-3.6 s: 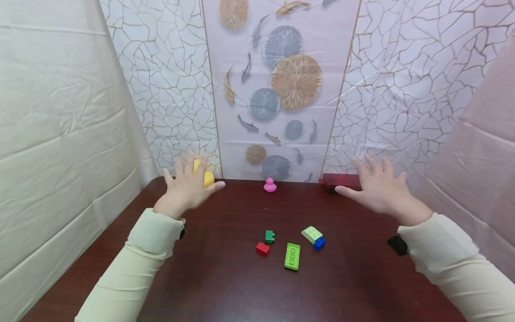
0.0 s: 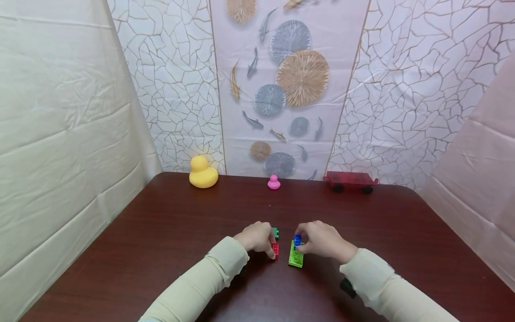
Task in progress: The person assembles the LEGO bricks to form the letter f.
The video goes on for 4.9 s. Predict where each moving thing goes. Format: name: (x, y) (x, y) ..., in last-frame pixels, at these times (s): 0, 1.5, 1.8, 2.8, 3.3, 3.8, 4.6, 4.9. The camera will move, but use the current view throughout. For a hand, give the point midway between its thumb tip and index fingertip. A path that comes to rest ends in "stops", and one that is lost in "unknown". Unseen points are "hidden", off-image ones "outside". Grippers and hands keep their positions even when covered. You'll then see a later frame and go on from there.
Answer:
small blue brick: (298, 241) (277, 243) stops
right hand: (300, 242) (280, 245) (281, 245) (281, 245) (280, 246) (282, 247) (297, 248) (296, 253)

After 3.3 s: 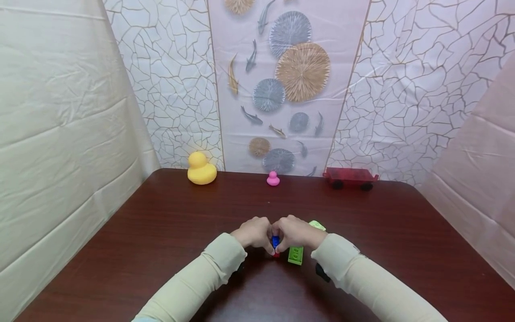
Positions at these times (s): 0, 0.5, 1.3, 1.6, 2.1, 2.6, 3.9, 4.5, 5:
lime green flat plate: (295, 255) (295, 255) (295, 255) (294, 252) (309, 250) (307, 251) (286, 238) (283, 238) (280, 238)
right hand: (279, 245) (281, 245) (296, 246) (296, 251) (316, 245) (316, 255) (291, 239) (285, 241) (283, 243)

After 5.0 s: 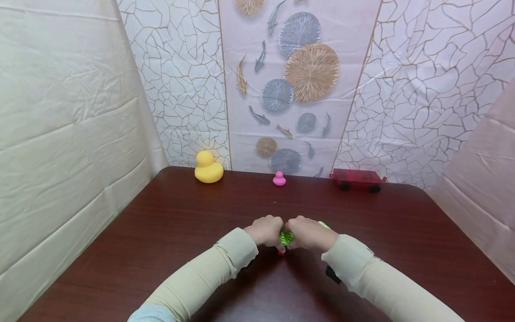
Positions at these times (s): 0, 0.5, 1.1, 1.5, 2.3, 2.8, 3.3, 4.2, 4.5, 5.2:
small red brick: (281, 252) (281, 252) (276, 252) (263, 251) (266, 250) (276, 251) stops
small blue brick: hidden (281, 248) (276, 248) (263, 247) (266, 246) (276, 247) stops
lime green flat plate: (286, 238) (285, 237) (283, 239) (270, 238) (274, 238) (283, 238) stops
small dark green brick: (280, 229) (280, 229) (280, 229) (280, 229) (289, 234) (297, 225) (287, 231) (280, 231) stops
left hand: (287, 244) (287, 240) (279, 240) (268, 240) (272, 239) (282, 240) stops
right hand: (289, 243) (289, 243) (299, 233) (294, 230) (294, 235) (299, 226) (290, 231) (283, 233) stops

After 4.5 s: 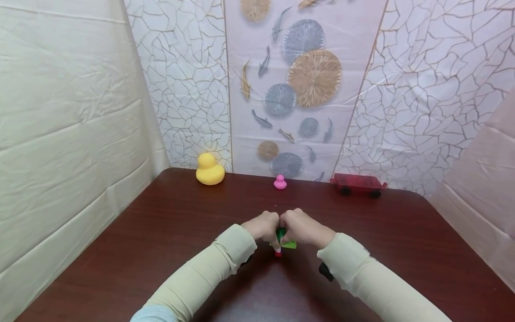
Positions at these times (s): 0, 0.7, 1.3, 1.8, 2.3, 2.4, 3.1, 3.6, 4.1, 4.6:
pale green curved brick: (322, 233) (322, 233) (322, 233) (322, 233) (322, 233) (322, 233) (319, 236) (317, 240) (317, 241) (311, 234)
right hand: (282, 237) (281, 237) (282, 237) (288, 231) (311, 226) (317, 224) (326, 234) (320, 239) (320, 238) (314, 235)

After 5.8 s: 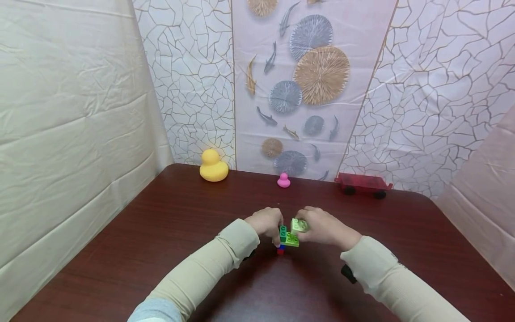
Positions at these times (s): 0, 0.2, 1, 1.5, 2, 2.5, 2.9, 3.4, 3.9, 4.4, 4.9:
pale green curved brick: (300, 225) (298, 225) (289, 226) (288, 226) (288, 227) (288, 227) stops
right hand: (300, 228) (298, 228) (290, 230) (289, 229) (290, 230) (290, 231) (290, 231) (290, 231) (289, 231) (298, 232) (297, 238)

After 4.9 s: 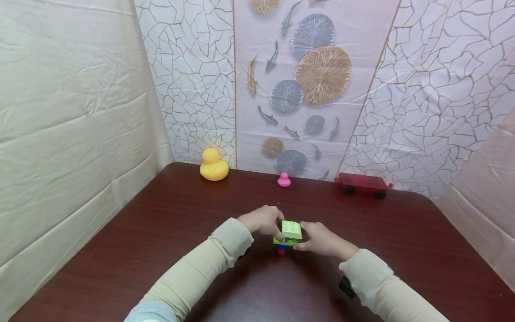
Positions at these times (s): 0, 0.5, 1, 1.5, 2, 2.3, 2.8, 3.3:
small red brick: (282, 252) (282, 253) (282, 252) (285, 249) (289, 248) (292, 249) (291, 252) (289, 252)
small blue brick: (282, 248) (283, 248) (283, 247) (286, 242) (289, 239) (292, 240) (291, 243) (289, 244)
lime green flat plate: (286, 241) (287, 242) (288, 240) (289, 235) (291, 232) (292, 233) (292, 237) (291, 238)
small dark green brick: (286, 239) (286, 239) (286, 238) (288, 230) (290, 227) (292, 227) (292, 231) (289, 232)
pale green curved brick: (291, 230) (293, 230) (294, 230) (295, 221) (296, 219) (297, 219) (297, 224) (295, 227)

